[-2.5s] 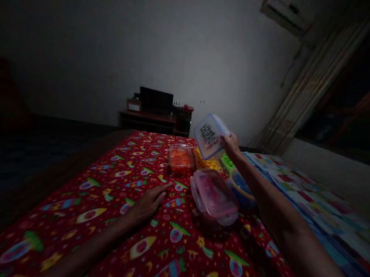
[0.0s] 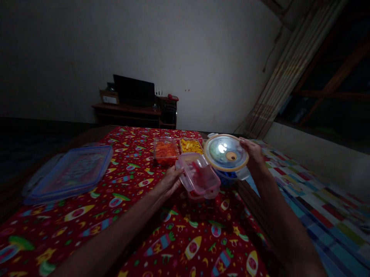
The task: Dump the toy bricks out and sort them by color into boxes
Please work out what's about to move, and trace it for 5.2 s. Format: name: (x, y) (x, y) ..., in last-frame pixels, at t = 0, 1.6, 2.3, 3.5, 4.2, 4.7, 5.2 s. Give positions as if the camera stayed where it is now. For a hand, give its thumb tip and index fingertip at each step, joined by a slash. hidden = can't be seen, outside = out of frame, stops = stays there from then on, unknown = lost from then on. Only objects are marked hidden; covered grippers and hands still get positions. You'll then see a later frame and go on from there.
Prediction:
blue-rimmed rectangular lid: (72, 172) (72, 172) (72, 172) (72, 172) (72, 172) (73, 173) (63, 172)
pink-rimmed rectangular lid: (198, 175) (58, 167) (61, 162) (61, 162) (61, 162) (65, 165) (56, 164)
round yellow-rimmed lid: (226, 152) hidden hidden (66, 166) (68, 166) (70, 166) (61, 166)
small clear lid: (166, 145) (166, 145) (162, 149) (156, 150) (61, 162) (67, 162) (56, 161)
left hand: (189, 169)/(188, 163) (102, 177)/(106, 164) (88, 186)/(89, 171) (147, 157)/(147, 154) (71, 168)/(78, 164) (22, 171)/(15, 169) unknown
right hand: (237, 141)/(235, 141) (176, 162)/(170, 161) (161, 162)/(159, 163) (169, 146)/(168, 148) (159, 157)/(159, 163) (113, 179)/(118, 179) (76, 182)/(80, 177)

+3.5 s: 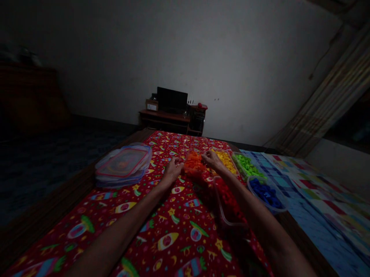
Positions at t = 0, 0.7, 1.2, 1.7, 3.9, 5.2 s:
small clear lid: (191, 158) (123, 159) (124, 159) (120, 158) (131, 156) hidden
clear box for yellow bricks: (226, 162) (226, 162) (226, 162) (226, 162) (226, 148) (163, 186)
clear box for green bricks: (247, 167) (247, 167) (247, 167) (247, 167) (251, 151) (182, 174)
left hand: (182, 164)/(182, 161) (127, 165)/(131, 162) (99, 162)/(94, 159) unknown
right hand: (203, 156)/(202, 158) (194, 166)/(193, 172) (155, 181)/(157, 181) (127, 177)/(130, 173) (269, 158)/(266, 159) (177, 198)/(178, 186)

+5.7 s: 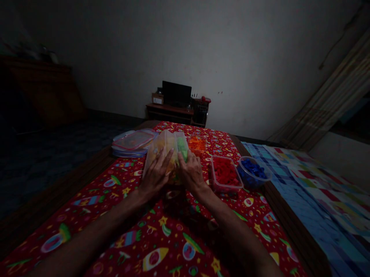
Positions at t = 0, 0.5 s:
left hand: (171, 171)/(173, 151) (170, 177)/(165, 157)
right hand: (177, 163)/(178, 154) (181, 171)/(192, 149)

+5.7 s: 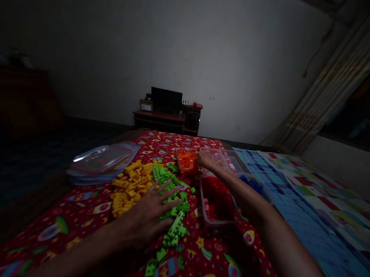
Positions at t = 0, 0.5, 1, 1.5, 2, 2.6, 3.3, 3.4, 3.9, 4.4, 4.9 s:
clear box for orange bricks: (187, 162) (186, 157) (161, 164) (161, 165) (158, 159) (153, 154) (156, 150) (165, 147) (188, 155) (187, 156) (184, 158)
pile of toy bricks: (150, 196) (149, 200) (139, 199) (145, 199) (147, 200) (149, 201) (148, 200) (148, 200) (145, 197) (146, 195) (146, 198)
left hand: (169, 216)/(181, 201) (167, 199)/(177, 191) (165, 259)/(179, 247) (155, 187)/(162, 177) (153, 181)/(160, 177) (160, 174)/(164, 171) unknown
right hand: (198, 161)/(197, 161) (199, 154)/(197, 157) (176, 157)/(173, 154) (173, 162)/(168, 156) (172, 161)/(163, 155) (168, 159)/(162, 155) (173, 153)/(168, 148) (180, 148)/(176, 144) (198, 150)/(197, 153) (194, 155)/(192, 153) (156, 198)/(154, 183)

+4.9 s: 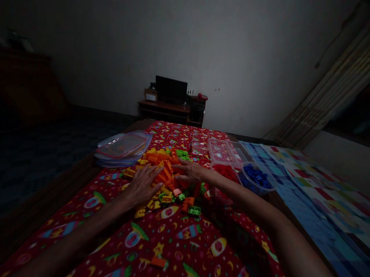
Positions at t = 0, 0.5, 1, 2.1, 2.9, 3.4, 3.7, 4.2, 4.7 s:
clear box for red bricks: (226, 177) (226, 177) (226, 183) (191, 154) (173, 143) (173, 142) (177, 135) (180, 135) (200, 154)
left hand: (161, 182)/(163, 168) outside/(186, 261) (177, 204)/(191, 197) (171, 186)/(176, 180) (176, 169)/(179, 166) (177, 156)/(181, 156) unknown
right hand: (175, 179)/(171, 167) (200, 190)/(192, 179) (240, 189)/(233, 177) (206, 151)/(203, 151) (183, 149)/(180, 149) (183, 150)/(179, 147) (190, 141)/(185, 137) (195, 139)/(189, 133) unknown

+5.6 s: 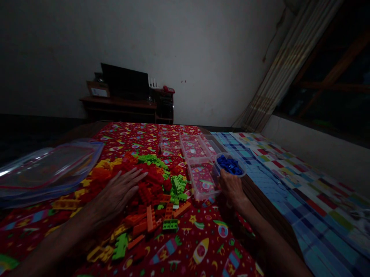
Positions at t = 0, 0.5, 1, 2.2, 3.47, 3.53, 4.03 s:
round clear tub for blue bricks: (230, 167) (229, 169) (234, 154) (131, 154) (141, 137) (145, 134) (230, 156)
pile of toy bricks: (130, 199) (130, 199) hidden (124, 220) (132, 212) (132, 212) (130, 208)
right hand: (221, 177)/(221, 177) (242, 166)/(241, 171) (248, 155)/(245, 157) (135, 159)/(117, 148) (158, 132)/(150, 119) (173, 130)/(168, 118) (245, 156)/(240, 153)

